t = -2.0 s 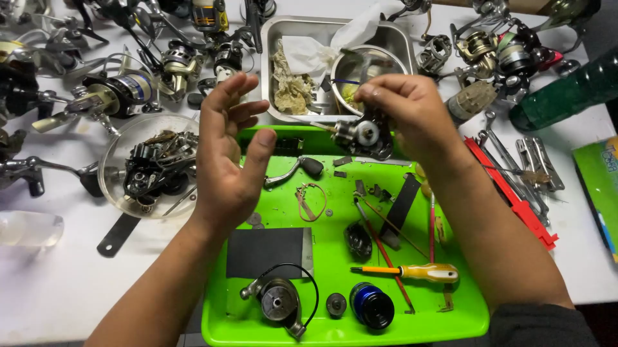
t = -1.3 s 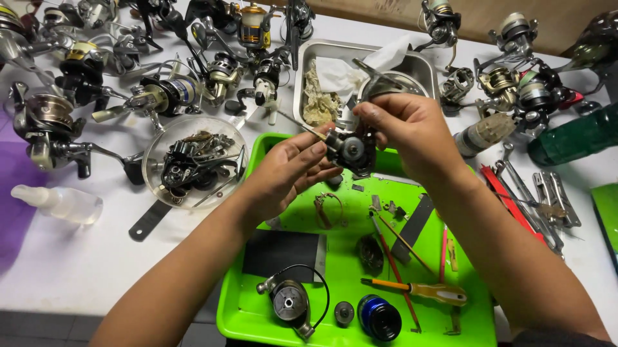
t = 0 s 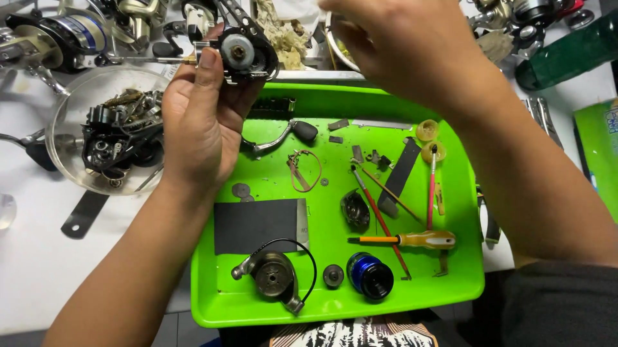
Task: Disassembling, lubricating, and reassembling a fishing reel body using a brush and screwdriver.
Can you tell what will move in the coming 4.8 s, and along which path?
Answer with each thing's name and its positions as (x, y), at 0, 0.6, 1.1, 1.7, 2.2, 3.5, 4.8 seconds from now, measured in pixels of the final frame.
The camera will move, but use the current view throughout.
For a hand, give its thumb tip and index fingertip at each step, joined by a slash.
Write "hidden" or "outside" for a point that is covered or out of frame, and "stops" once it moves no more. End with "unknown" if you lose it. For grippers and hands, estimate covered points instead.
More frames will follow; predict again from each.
open fishing reel body: (239, 55) (252, 63) (260, 68) (267, 76) (268, 77) (325, 111) (297, 93)
black reel side cover: (354, 209) (354, 209) (360, 185) (368, 198) (361, 200) (342, 160) (318, 145)
pink-handled brush: (432, 188) (432, 188) (432, 188) (432, 188) (432, 188) hidden (453, 176)
left hand: (210, 56)/(221, 33) (222, 61)/(235, 44) (232, 66)/(244, 46) (245, 70)/(252, 50) (245, 71)/(255, 53) (297, 104)/(320, 99) (270, 81)/(295, 87)

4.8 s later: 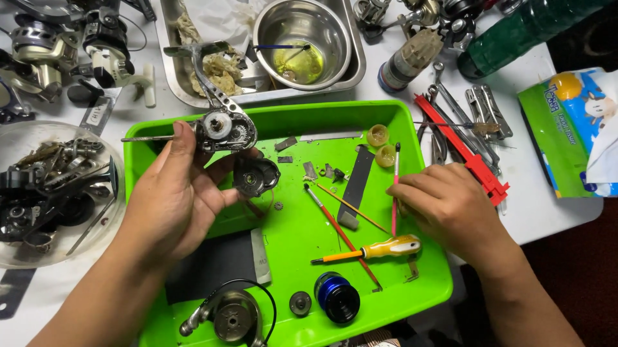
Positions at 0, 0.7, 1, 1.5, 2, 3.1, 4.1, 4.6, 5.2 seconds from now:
pink-handled brush: (395, 191) (433, 155) (422, 155) (426, 154) (456, 142) (327, 175) (324, 199) stops
left hand: (182, 124)/(222, 120) (184, 126)/(224, 123) (185, 125)/(225, 122) (186, 126)/(227, 124) (187, 124)/(225, 122) (191, 127)/(235, 126) stops
right hand: (397, 197)/(394, 190) (418, 155)/(420, 152) (408, 155)/(409, 151) (410, 154)/(410, 151) (442, 146)/(441, 139) (296, 182)/(294, 174) (292, 200)/(289, 198) (294, 199)/(288, 198) (297, 197)/(292, 197)

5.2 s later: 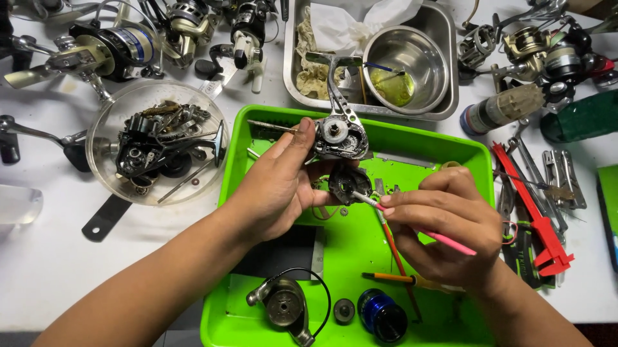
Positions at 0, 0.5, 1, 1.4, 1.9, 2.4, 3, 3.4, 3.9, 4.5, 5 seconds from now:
pink-handled brush: (413, 223) (428, 210) (415, 176) (407, 174) (411, 171) (411, 174) (412, 172) (405, 171) (414, 168) (428, 185) (456, 191)
right hand: (390, 211)/(388, 210) (400, 206)/(401, 203) (404, 182)/(402, 174) (406, 178)/(403, 170) (409, 172)/(405, 167) (406, 174)/(403, 172) (415, 176)/(410, 166) (406, 176)/(405, 165) (411, 175)/(413, 165) (411, 191)/(419, 186) (435, 193)/(446, 188)

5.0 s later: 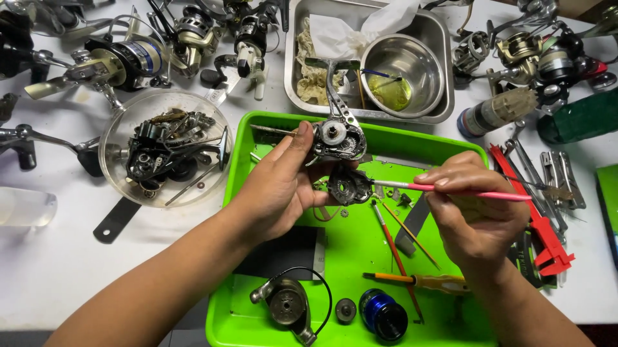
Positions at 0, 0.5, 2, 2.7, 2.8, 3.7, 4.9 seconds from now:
open fishing reel body: (336, 136) (325, 127) stops
black reel side cover: (350, 186) (344, 176) stops
pink-handled brush: (449, 190) (522, 179) (446, 233) stops
left hand: (307, 125)/(333, 132) (296, 121)/(321, 126) (293, 118)/(318, 119) stops
right hand: (428, 192)/(438, 187) (509, 181)/(526, 175) (459, 249)/(455, 235) (471, 196)/(464, 180) (471, 195)/(464, 180) (482, 170)/(487, 167) (459, 234)/(444, 237)

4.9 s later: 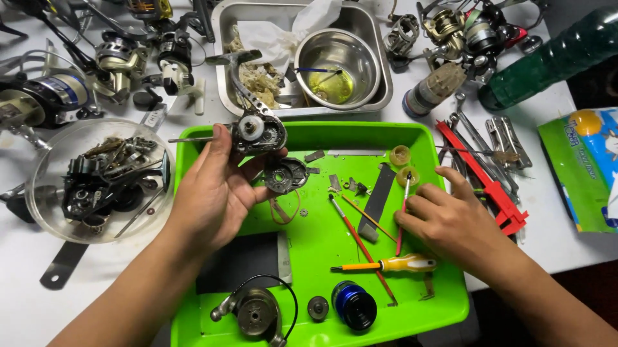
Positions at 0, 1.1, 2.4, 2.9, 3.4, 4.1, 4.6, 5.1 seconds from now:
pink-handled brush: (403, 214) (440, 176) (357, 185) (344, 130) (342, 127) (346, 142) (348, 149) (344, 160)
right hand: (417, 212)/(404, 217) (429, 180)/(432, 176) (327, 188)/(331, 182) (331, 136)/(331, 133) (326, 134)/(328, 135) (327, 149)/(328, 148) (327, 157)/(328, 153) (321, 167)/(323, 161)

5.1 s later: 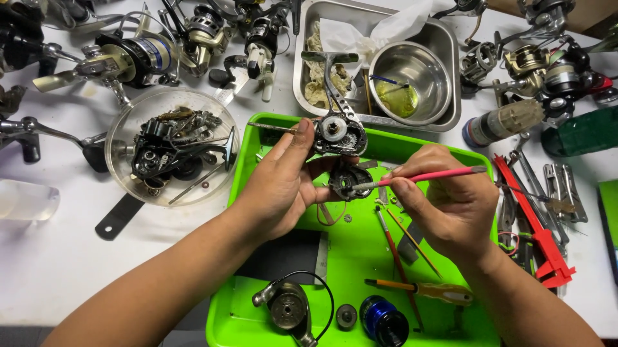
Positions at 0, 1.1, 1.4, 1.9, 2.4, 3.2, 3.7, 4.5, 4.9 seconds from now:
pink-handled brush: (418, 178) (423, 174) (421, 177) (416, 175) (421, 178) (529, 178) (494, 255) (457, 247) (453, 247)
left hand: (309, 125)/(335, 128) (310, 124)/(336, 129) (309, 125)/(336, 130) (309, 126)/(336, 131) (309, 126)/(336, 127) (306, 125)/(318, 122) (302, 125)/(326, 128) stops
right hand: (395, 181)/(398, 176) (395, 174)/(400, 171) (392, 175)/(398, 171) (390, 175)/(394, 172) (394, 177)/(400, 174) (490, 173)/(500, 170) (484, 251)/(485, 245) (459, 249)/(454, 241) (455, 252)/(451, 244)

